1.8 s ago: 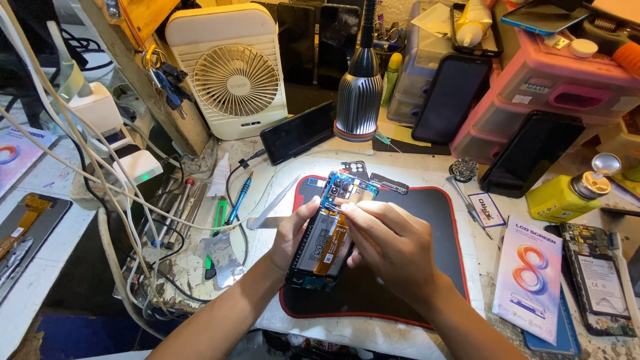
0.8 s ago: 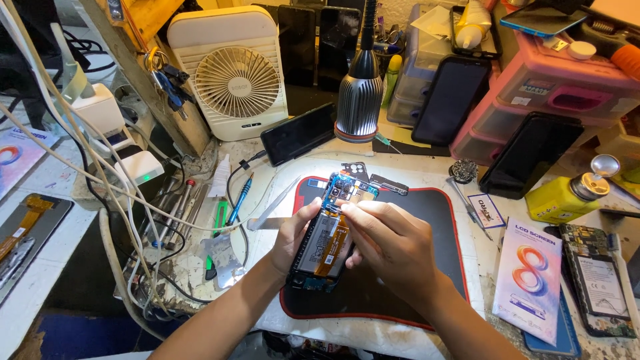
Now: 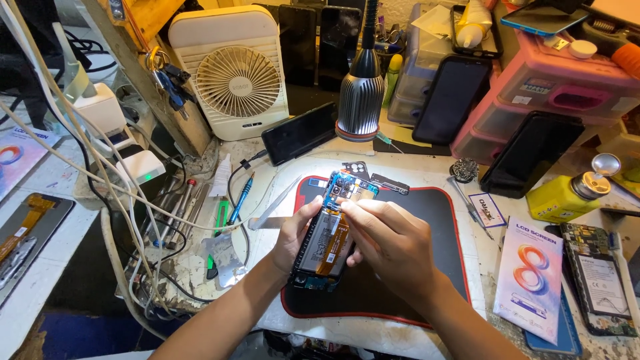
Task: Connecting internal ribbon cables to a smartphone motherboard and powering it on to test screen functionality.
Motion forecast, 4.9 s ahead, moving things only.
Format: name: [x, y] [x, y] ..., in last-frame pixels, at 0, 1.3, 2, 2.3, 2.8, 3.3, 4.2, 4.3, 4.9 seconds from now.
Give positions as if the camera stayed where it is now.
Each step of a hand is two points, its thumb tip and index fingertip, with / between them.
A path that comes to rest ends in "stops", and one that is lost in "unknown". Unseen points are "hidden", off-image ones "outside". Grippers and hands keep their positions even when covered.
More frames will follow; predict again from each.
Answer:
opened Samsung smartphone: [328, 232] [328, 229] [328, 229] [328, 229] [329, 229] [328, 229] [327, 229] [327, 229] [344, 214]
left hand: [318, 199]/[360, 223] [324, 199]/[354, 200] [324, 197]/[355, 199] [324, 199]/[356, 203] [324, 198]/[356, 203] [325, 198]/[357, 202] [323, 201]/[354, 202] [323, 200]/[354, 200] [356, 218]/[359, 202]
right hand: [347, 222]/[344, 210] [345, 222]/[340, 206] [350, 222]/[341, 206] [348, 225]/[343, 208] [354, 223]/[342, 216] [350, 226]/[342, 209] [348, 225]/[343, 214] [343, 226]/[341, 211] [395, 188]/[395, 177]

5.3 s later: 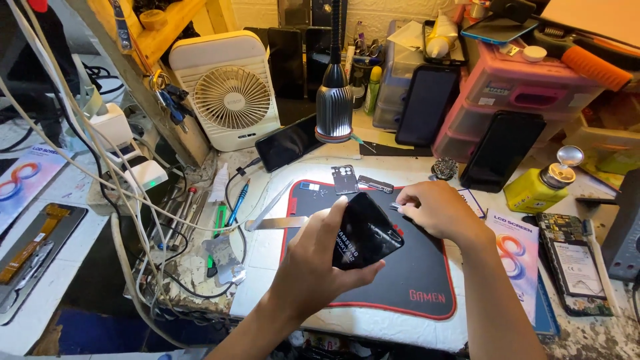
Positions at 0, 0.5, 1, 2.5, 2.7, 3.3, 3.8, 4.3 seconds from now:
opened Samsung smartphone: [362, 235] [372, 247] [322, 275] [366, 299] [380, 306] [380, 355] [382, 357] outside
metal tweezers: [398, 207] [421, 194] [463, 205] [468, 262] stops
left hand: [380, 263]/[345, 204] [390, 269]/[348, 218] [296, 254]/[342, 229] [350, 307]/[335, 256] [349, 338]/[338, 274] outside/[335, 298] outside/[327, 295] outside/[355, 284]
right hand: [402, 206]/[398, 210] [425, 201]/[419, 199] [462, 214]/[457, 205] [403, 357]/[361, 297] [428, 345]/[359, 303] outside/[339, 355] outside/[355, 355] outside/[358, 359]

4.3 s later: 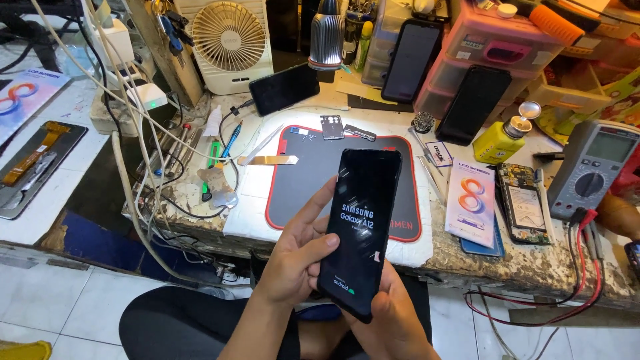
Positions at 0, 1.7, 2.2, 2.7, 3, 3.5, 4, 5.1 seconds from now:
opened Samsung smartphone: [358, 232] [359, 232] [364, 239] [358, 233] [357, 232] [356, 221] [312, 203] [315, 207]
left hand: [336, 236]/[338, 181] [339, 255]/[325, 190] [334, 252]/[325, 192] [332, 250]/[318, 191] [334, 252]/[314, 191] [334, 237]/[324, 184] [277, 219]/[316, 189] [326, 213]/[322, 182]
right hand: [382, 296]/[338, 233] [409, 263]/[346, 233] unknown

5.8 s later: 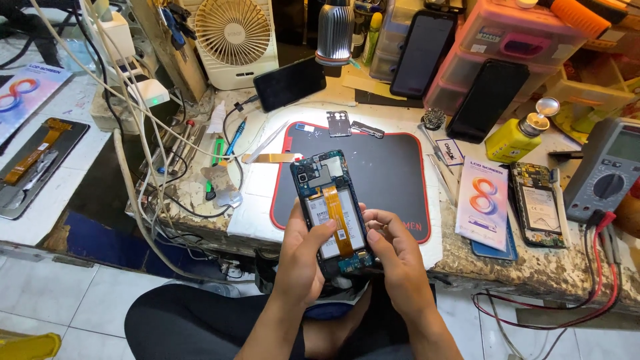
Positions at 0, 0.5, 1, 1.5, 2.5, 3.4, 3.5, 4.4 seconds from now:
opened Samsung smartphone: [332, 213] [326, 183] [338, 182] stops
small black speaker cover: [368, 130] [368, 130] [368, 130] [368, 130] [368, 127] [382, 190] [383, 194] [376, 191]
left hand: [333, 218]/[330, 191] [295, 197]/[307, 179] [294, 172]/[300, 177] [302, 206]/[288, 162] [282, 188]/[270, 161] [374, 193]/[385, 188] [378, 191]/[386, 183] [356, 221]/[366, 204]
right hand: [367, 234]/[360, 216] [341, 221]/[347, 165] [354, 212]/[364, 152] [351, 213]/[362, 155] [366, 129]/[373, 127] [387, 199]/[386, 175] [389, 201]/[386, 190] [376, 191]/[373, 168]

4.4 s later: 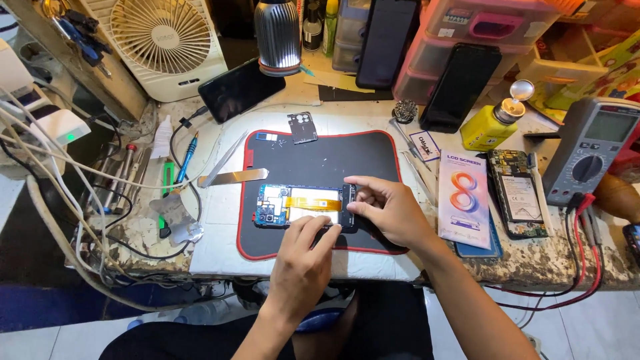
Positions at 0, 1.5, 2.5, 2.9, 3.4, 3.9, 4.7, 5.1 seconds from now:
left hand: [330, 244]/[338, 226] [328, 242]/[344, 224] [329, 241]/[341, 222] [331, 240]/[341, 221] [327, 238]/[337, 216] [342, 239]/[336, 207] stops
right hand: [349, 207]/[343, 181] [346, 209]/[342, 188] [362, 213]/[348, 206] [355, 225]/[343, 207] [355, 222]/[344, 208] [358, 219]/[345, 208] [362, 215]/[347, 207] [357, 219]/[347, 208]

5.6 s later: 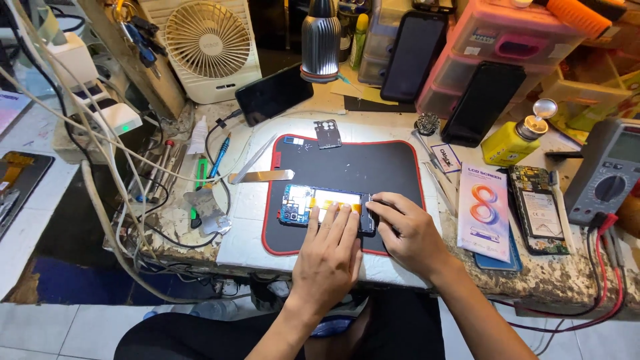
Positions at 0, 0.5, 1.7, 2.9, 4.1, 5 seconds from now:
metal tweezers: [441, 186] [441, 186] [441, 186] [452, 184] [454, 178] [454, 178]
left hand: [358, 243]/[357, 212] [360, 243]/[368, 222] [328, 247]/[333, 247] [221, 221]/[209, 213] [277, 134]/[278, 136] [296, 156]/[299, 149]
right hand: [382, 218]/[367, 204] [381, 220]/[365, 209] [270, 169]/[282, 167] [443, 191]/[456, 201] [326, 139]/[327, 107] [313, 140]/[330, 113]

